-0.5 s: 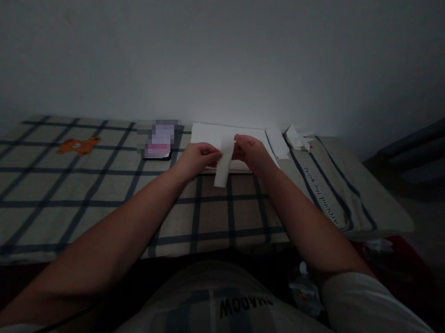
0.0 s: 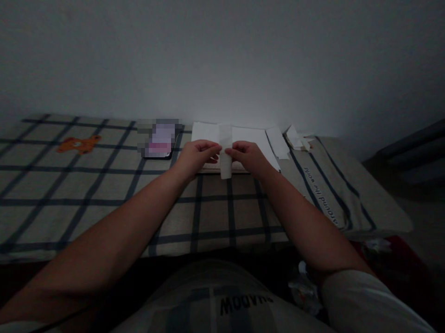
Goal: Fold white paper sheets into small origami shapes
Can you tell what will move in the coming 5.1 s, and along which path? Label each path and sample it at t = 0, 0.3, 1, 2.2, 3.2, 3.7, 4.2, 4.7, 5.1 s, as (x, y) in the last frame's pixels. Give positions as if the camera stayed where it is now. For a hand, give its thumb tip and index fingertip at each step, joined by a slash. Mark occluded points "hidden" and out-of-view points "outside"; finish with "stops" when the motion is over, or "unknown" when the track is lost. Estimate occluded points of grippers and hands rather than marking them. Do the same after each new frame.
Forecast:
creased white paper sheet: (225, 152) (228, 149) (225, 146) (228, 140) (223, 133) (221, 130) (220, 127) (220, 127) (228, 138)

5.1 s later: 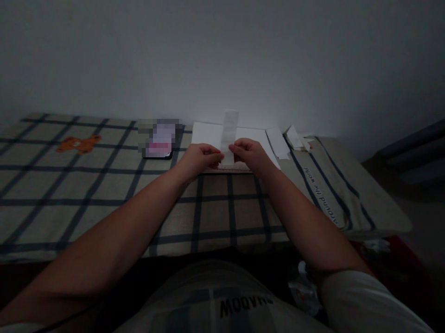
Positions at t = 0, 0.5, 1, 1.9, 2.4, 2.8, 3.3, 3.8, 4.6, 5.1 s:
creased white paper sheet: (229, 138) (223, 145) (224, 155) (225, 166) (225, 171) (224, 170) (223, 162) (223, 153) (227, 144) (226, 141)
left hand: (225, 157)/(221, 158) (220, 150)/(216, 149) (223, 150)/(219, 151) (222, 151)/(219, 152) (224, 152)/(221, 153) (225, 152)/(222, 153) (219, 145)/(217, 146) (221, 148)/(216, 148) stops

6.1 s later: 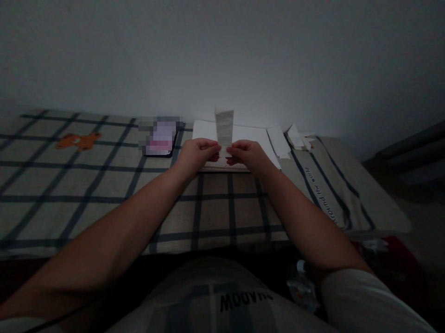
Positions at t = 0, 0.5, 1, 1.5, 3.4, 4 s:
left hand: (221, 148)/(219, 148) (221, 145)/(216, 146) (220, 147)/(214, 148) (227, 154)/(223, 147) (218, 143)/(216, 133) (212, 137)/(200, 133)
right hand: (224, 149)/(229, 152) (224, 149)/(227, 150) (227, 148)/(225, 139) (224, 147)/(220, 145) (232, 143)/(237, 151) (239, 142)/(245, 149)

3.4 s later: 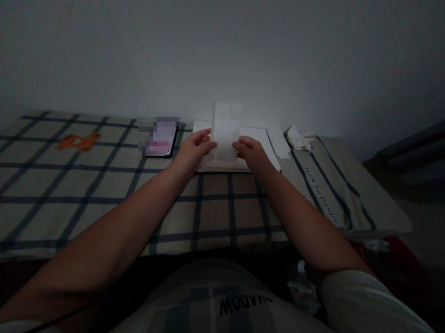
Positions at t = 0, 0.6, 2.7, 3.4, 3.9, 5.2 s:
creased white paper sheet: (226, 131) (221, 133) (222, 140) (225, 131) (223, 138) (224, 163)
left hand: (218, 144)/(216, 133) (212, 138)/(200, 133) (213, 139)/(211, 136) (200, 131)/(207, 130) (208, 140)/(206, 124) (217, 155)/(221, 142)
right hand: (232, 143)/(237, 151) (239, 143)/(245, 150) (238, 139)/(250, 147) (246, 140)/(243, 138) (241, 142)/(239, 132) (231, 156)/(231, 158)

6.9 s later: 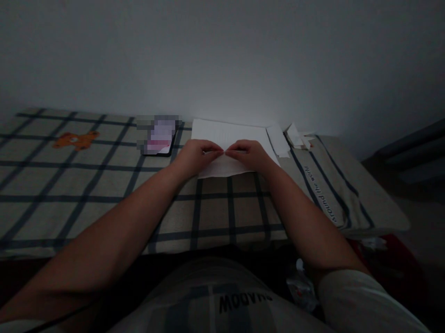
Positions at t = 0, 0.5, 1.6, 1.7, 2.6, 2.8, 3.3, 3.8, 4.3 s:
creased white paper sheet: (224, 166) (225, 155) (220, 142) (220, 142) (225, 147) (226, 151) (222, 156) (221, 153) (223, 153)
left hand: (222, 153)/(222, 154) (215, 144)/(214, 145) (215, 143)/(210, 149) (215, 142)/(209, 147) (220, 145)/(215, 152) (224, 149)/(218, 155) (222, 155)/(220, 156) (220, 153)/(215, 157) (220, 151)/(221, 143)
right hand: (226, 153)/(227, 155) (235, 140)/(236, 144) (246, 121)/(234, 134) (239, 126)/(229, 136) (234, 136)/(238, 146) (232, 139)/(238, 148) (229, 143)/(234, 151) (228, 145)/(230, 150) (229, 151)/(233, 135)

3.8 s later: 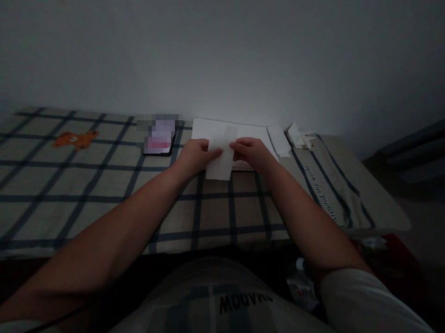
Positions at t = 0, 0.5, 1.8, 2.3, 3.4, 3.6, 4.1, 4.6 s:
creased white paper sheet: (222, 153) (224, 153) (224, 152) (217, 147) (216, 126) (219, 137) (219, 142) (222, 148)
left hand: (221, 153)/(216, 156) (221, 151)/(222, 142) (214, 157)/(221, 142) (204, 140)/(211, 131) (195, 134)/(185, 115) (200, 141)/(193, 120) (201, 146)/(199, 129) (210, 152)/(216, 143)
right hand: (229, 145)/(231, 150) (230, 150)/(233, 135) (234, 155)/(226, 135) (230, 157)/(224, 154) (244, 141)/(232, 140) (244, 147)/(234, 148) (241, 153)/(233, 155) (229, 157)/(225, 155)

